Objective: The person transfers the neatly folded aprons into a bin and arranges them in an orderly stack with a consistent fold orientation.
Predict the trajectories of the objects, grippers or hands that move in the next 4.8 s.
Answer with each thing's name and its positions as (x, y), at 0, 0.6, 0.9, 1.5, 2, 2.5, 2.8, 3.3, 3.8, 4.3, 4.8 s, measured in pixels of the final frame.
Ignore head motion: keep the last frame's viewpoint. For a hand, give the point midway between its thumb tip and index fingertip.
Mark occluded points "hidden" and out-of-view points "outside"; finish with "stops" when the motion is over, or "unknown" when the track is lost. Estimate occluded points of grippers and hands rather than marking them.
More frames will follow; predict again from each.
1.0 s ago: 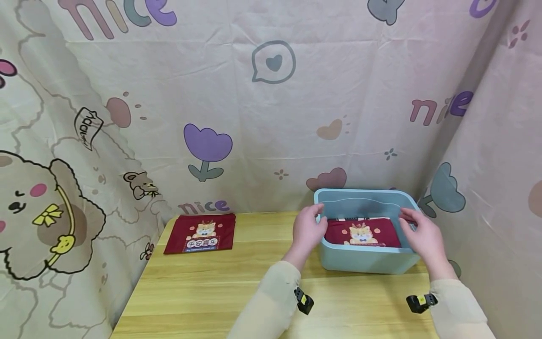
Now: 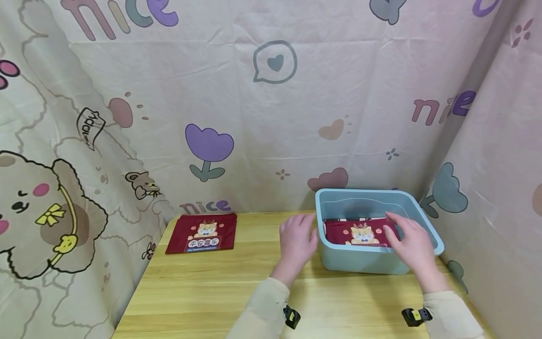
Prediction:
folded red apron with cartoon dog print: (202, 233) (202, 233) (202, 233) (202, 233) (202, 233) (202, 233) (202, 233) (203, 232) (203, 233) (208, 239) (213, 246)
left hand: (311, 223) (291, 232) (278, 235) (253, 243) (237, 246) (223, 246) (219, 245) (217, 248) (218, 253) (223, 259) (232, 265)
right hand: (384, 223) (368, 229) (352, 234) (323, 241) (301, 238) (286, 243) (283, 247) (283, 254) (286, 257) (286, 255) (283, 253)

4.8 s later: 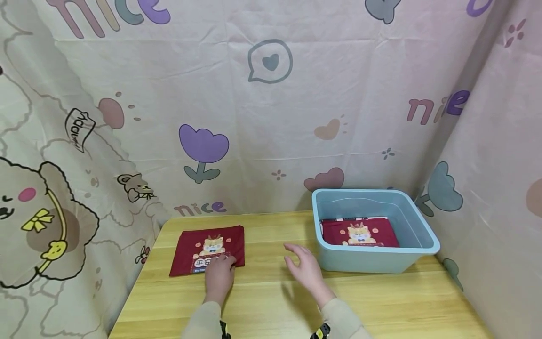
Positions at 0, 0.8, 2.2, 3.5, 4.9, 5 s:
folded red apron with cartoon dog print: (209, 250) (223, 258) (248, 265) stops
left hand: (228, 267) (243, 276) (266, 283) (214, 263) (205, 264) (204, 265)

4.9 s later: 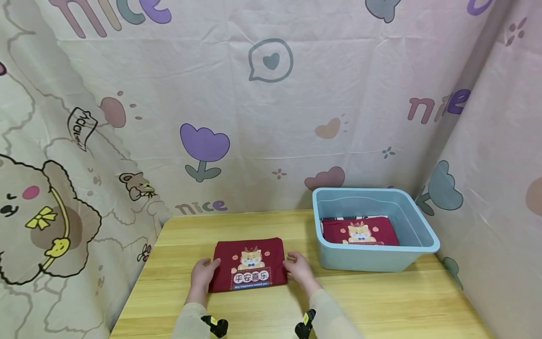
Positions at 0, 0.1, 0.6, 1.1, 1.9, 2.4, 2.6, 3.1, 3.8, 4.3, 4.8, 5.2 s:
folded red apron with cartoon dog print: (248, 264) (248, 264) (248, 267) (251, 268) (251, 265) (250, 256) (249, 253) (246, 245) (248, 237) (259, 231) (278, 227) (292, 223)
left hand: (206, 262) (206, 263) (206, 266) (208, 268) (207, 264) (203, 256) (202, 253) (198, 245) (200, 234) (211, 229) (229, 224) (242, 219)
right hand: (281, 261) (281, 261) (282, 264) (280, 266) (281, 262) (281, 255) (282, 251) (281, 241) (285, 232) (297, 227) (317, 224) (331, 222)

